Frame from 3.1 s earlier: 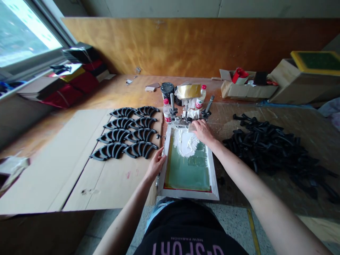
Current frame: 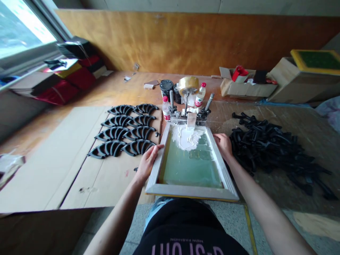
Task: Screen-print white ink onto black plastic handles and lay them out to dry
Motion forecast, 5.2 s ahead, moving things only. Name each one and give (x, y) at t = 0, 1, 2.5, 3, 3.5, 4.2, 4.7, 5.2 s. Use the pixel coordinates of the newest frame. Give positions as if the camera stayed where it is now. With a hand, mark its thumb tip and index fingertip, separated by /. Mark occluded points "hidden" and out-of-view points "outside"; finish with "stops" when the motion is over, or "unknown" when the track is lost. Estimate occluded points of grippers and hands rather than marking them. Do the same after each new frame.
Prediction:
screen-printing frame with green mesh: (190, 160) (187, 160) (206, 123) (203, 120) (190, 158) (187, 159) (187, 160) (203, 119)
small wooden squeegee: (191, 120) (188, 148) (191, 109) (191, 109) (191, 109) (188, 148) (184, 132) (193, 113)
curved black plastic handle: hidden hidden (216, 141) (187, 147) hidden hidden hidden (189, 146)
left hand: (159, 147)/(163, 145) (165, 156)/(163, 151) unknown

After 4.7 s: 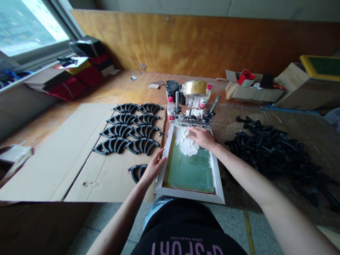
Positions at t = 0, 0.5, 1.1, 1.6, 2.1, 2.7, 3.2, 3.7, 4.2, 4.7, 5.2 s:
screen-printing frame with green mesh: (189, 161) (209, 121) (199, 126) (199, 126) (199, 126) (205, 133) (199, 149) (194, 157) (189, 159) (190, 160) (196, 156)
small wooden squeegee: (189, 133) (200, 115) (200, 115) (200, 115) (200, 115) (200, 115) (200, 115) (200, 115) (190, 137) (189, 149) (201, 116)
curved black plastic handle: hidden (194, 147) (159, 164) (132, 178) (131, 175) stops
curved black plastic handle: hidden hidden hidden hidden (228, 159) (193, 147) hidden hidden hidden hidden hidden
left hand: (166, 156)/(164, 150) (156, 119)/(165, 120) unknown
right hand: (190, 138)/(186, 131) (203, 145)/(201, 139) (235, 165)/(230, 161) (231, 155)/(228, 154) (223, 159)/(220, 157) (198, 151)/(194, 152) unknown

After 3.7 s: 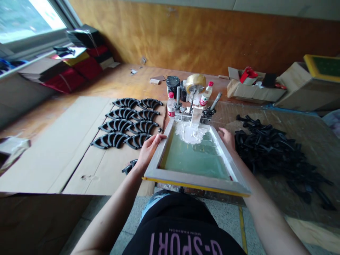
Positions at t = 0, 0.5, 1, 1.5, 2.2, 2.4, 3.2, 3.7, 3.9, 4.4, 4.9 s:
screen-printing frame with green mesh: (193, 153) (188, 155) (188, 156) (195, 152) (190, 121) (190, 121) (190, 121) (201, 130) (193, 151) (187, 156) (187, 156)
small wooden squeegee: (197, 116) (190, 133) (189, 144) (202, 112) (202, 112) (202, 112) (202, 112) (202, 112) (202, 112) (195, 129) (191, 143)
curved black plastic handle: hidden hidden hidden hidden (174, 153) (138, 157) (120, 174) stops
left hand: (161, 136)/(166, 139) (167, 151)/(166, 145) (167, 150)/(165, 145) (157, 132)/(166, 135) (175, 154)/(179, 158) (145, 160)/(150, 164) (147, 141)/(145, 146) (158, 117)/(167, 121) (158, 133)/(165, 135) (167, 151)/(165, 146) (167, 150)/(165, 146)

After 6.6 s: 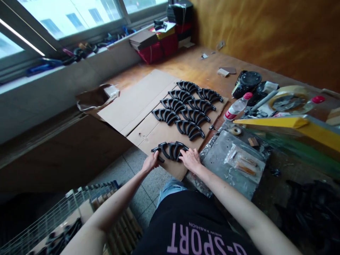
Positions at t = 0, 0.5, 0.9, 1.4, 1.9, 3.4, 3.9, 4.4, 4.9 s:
screen-printing frame with green mesh: (297, 138) (297, 138) (297, 138) (297, 138) (297, 138) (297, 138) (297, 138) (297, 138) (304, 172)
curved black plastic handle: (182, 148) (181, 146) (184, 148) (183, 150) (180, 149) (167, 133) stops
curved black plastic handle: (176, 150) (176, 150) (176, 150) (176, 150) (174, 148) (163, 130) stops
curved black plastic handle: (168, 150) (168, 150) (168, 150) (164, 147) (169, 146) (159, 128) stops
curved black plastic handle: (163, 150) (159, 149) (158, 146) (158, 146) (164, 144) (155, 127) stops
curved black plastic handle: (157, 153) (154, 147) (153, 146) (153, 146) (158, 144) (149, 128) stops
curved black plastic handle: hidden hidden hidden hidden hidden hidden (296, 185) (255, 165) (249, 165)
left hand: (159, 151)/(159, 161) (158, 147)/(156, 154) (160, 151)/(158, 149) (164, 150)/(160, 150) (167, 150)/(163, 146) (188, 149)/(182, 139) (200, 154)/(196, 145) (218, 146)/(214, 137) (248, 128)/(245, 129)
right hand: (179, 157)/(181, 153) (175, 155)/(175, 151) (173, 156)/(176, 155) (172, 159)/(174, 157) (171, 160)/(170, 157) (296, 190)/(299, 187) (286, 184)/(282, 176) (250, 170)/(246, 159) (266, 166)/(270, 160)

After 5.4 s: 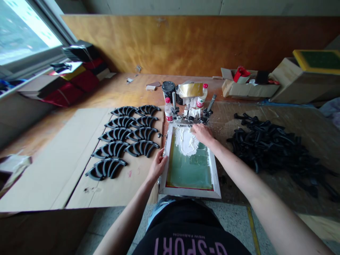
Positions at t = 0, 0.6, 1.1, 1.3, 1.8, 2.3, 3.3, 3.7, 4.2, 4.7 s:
screen-printing frame with green mesh: (189, 160) (190, 161) (196, 154) (206, 124) (199, 126) (199, 126) (205, 124) (191, 160) (189, 159) (189, 158)
small wooden squeegee: (193, 130) (190, 148) (197, 116) (197, 116) (197, 116) (197, 116) (197, 116) (197, 116) (196, 132) (189, 148)
curved black plastic handle: hidden hidden hidden (193, 147) (157, 162) (144, 175) stops
curved black plastic handle: hidden hidden hidden hidden hidden (214, 146) (189, 146) hidden hidden hidden
left hand: (167, 157)/(165, 150) (167, 156)/(166, 152) (157, 140)/(164, 140) (155, 124)/(162, 123) (157, 162)/(159, 169) (149, 155)/(148, 158) (157, 120)/(165, 123) (166, 150)/(168, 149) (168, 155)/(166, 150) (167, 155)/(166, 150)
right hand: (193, 132)/(192, 129) (193, 149)/(189, 150) (211, 122)/(210, 117) (206, 140)/(206, 136) (211, 156)/(208, 153) (218, 151)/(211, 146) (189, 147)/(189, 139) (211, 128)/(213, 120) (196, 133)/(196, 132) (193, 150)/(192, 152)

